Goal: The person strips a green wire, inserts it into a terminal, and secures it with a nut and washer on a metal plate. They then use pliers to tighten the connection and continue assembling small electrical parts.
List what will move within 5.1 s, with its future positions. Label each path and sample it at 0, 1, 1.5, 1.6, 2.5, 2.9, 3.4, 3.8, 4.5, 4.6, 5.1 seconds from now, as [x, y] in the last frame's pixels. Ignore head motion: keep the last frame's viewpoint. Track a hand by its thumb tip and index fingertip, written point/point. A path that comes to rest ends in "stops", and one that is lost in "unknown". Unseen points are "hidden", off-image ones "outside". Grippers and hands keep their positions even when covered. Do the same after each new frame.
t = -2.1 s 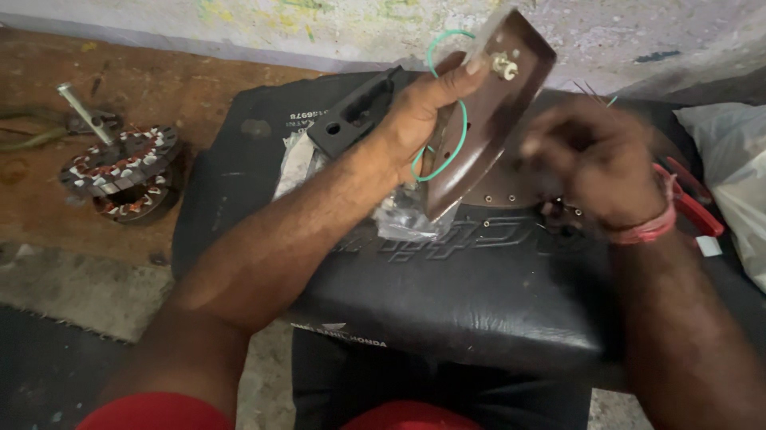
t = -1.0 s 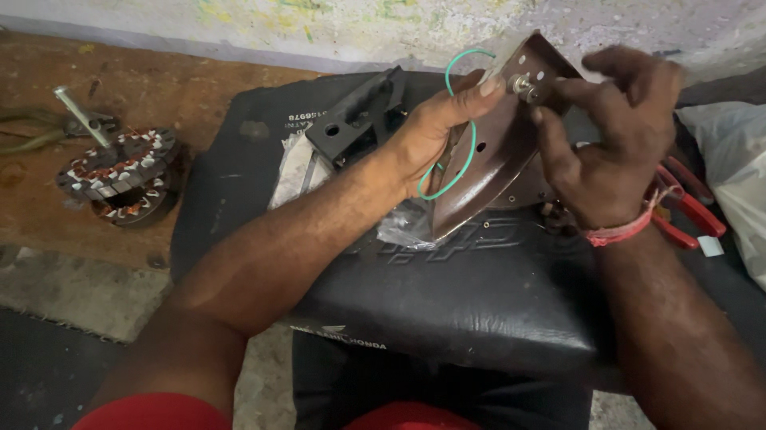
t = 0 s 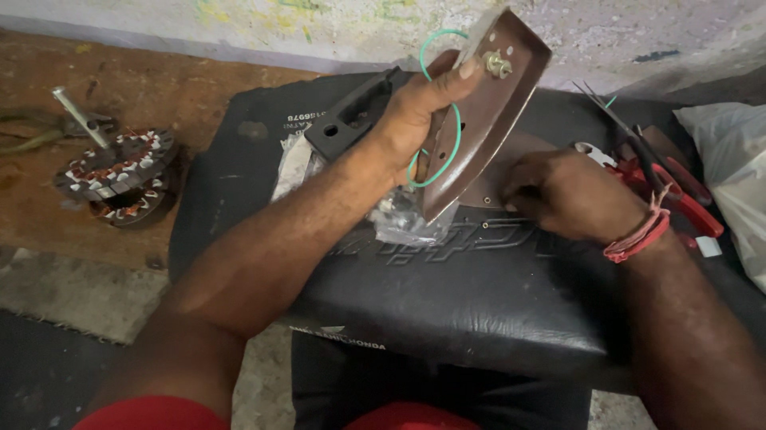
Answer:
brown metal iron cover with green wire: [481, 116] [483, 118] [485, 119] [490, 123] [494, 148] stops
small metal nut: [509, 203] [513, 200] [517, 175] [517, 169] [526, 103] [528, 104] [532, 107] stops
left hand: [464, 69]/[487, 63] [474, 71]/[495, 78] [479, 77]/[499, 81] [490, 81]/[507, 82] [505, 107]/[517, 112] [506, 108]/[520, 108] [516, 114]/[527, 109] [511, 116]/[523, 106] stops
right hand: [517, 206]/[511, 199] [518, 195]/[512, 186] [521, 186]/[521, 177] [535, 166]/[534, 160] [535, 117]/[549, 115] [536, 113]/[553, 117] [543, 108]/[554, 118] [532, 121]/[544, 112] [536, 117]/[546, 114] [534, 118]/[547, 118] [537, 119]/[550, 120]

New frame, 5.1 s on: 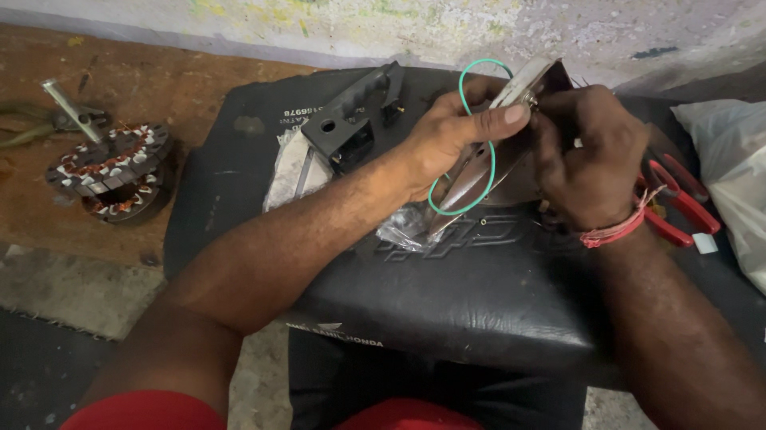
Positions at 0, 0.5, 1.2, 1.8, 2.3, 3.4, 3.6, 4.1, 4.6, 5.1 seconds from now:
brown metal iron cover with green wire: [494, 148] [497, 148] [494, 147] [494, 148] [497, 149] [496, 147] [498, 150] [497, 146] [497, 149] [492, 125]
small metal nut: [533, 104] [534, 102] [531, 103] [531, 106] [534, 105] [534, 104] hidden hidden hidden [517, 83]
small white square piece: [705, 242] [705, 242] [705, 242] [705, 242] [705, 242] [705, 242] [705, 242] [705, 242] [705, 242] [626, 248]
left hand: [512, 113]/[524, 105] [514, 115]/[527, 105] [511, 118]/[522, 105] [511, 116]/[527, 101] [513, 120]/[524, 103] [515, 119]/[530, 101] [517, 122]/[526, 106] [514, 116]/[524, 97] [522, 124]/[528, 110] [486, 81]/[511, 81]
right hand: [540, 113]/[554, 114] [539, 109]/[553, 117] [533, 123]/[549, 113] [531, 120]/[546, 109] [535, 120]/[554, 115] [538, 113]/[555, 117] [533, 117]/[549, 111] [533, 114]/[543, 110] [531, 112]/[551, 112] [596, 152]/[630, 143]

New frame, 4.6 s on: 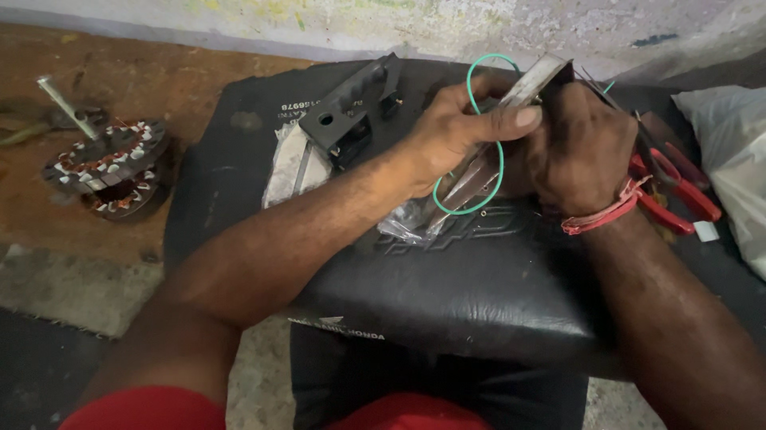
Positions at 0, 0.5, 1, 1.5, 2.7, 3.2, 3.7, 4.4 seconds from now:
brown metal iron cover with green wire: [499, 145] [494, 120] [491, 120] [493, 128] [486, 135] stops
red-handled pliers: [666, 191] [666, 191] [666, 191] [639, 185] [607, 144] [601, 145] stops
long dark scissors: [642, 137] [641, 131] [685, 126] [670, 109] hidden hidden hidden hidden
small white square piece: [706, 231] [629, 244] [623, 236] [623, 236] [623, 236] hidden hidden hidden
left hand: [525, 118]/[530, 105] [489, 76]/[513, 76] [493, 75]/[516, 73] [504, 93]/[519, 80] [506, 94]/[511, 87] [512, 93]/[514, 97] stops
right hand: [533, 107]/[553, 107] [598, 147]/[633, 137] [648, 184]/[669, 175] [637, 192]/[665, 173] [609, 154]/[636, 131] [615, 150]/[640, 128] [611, 159]/[639, 131] [621, 160]/[641, 144]

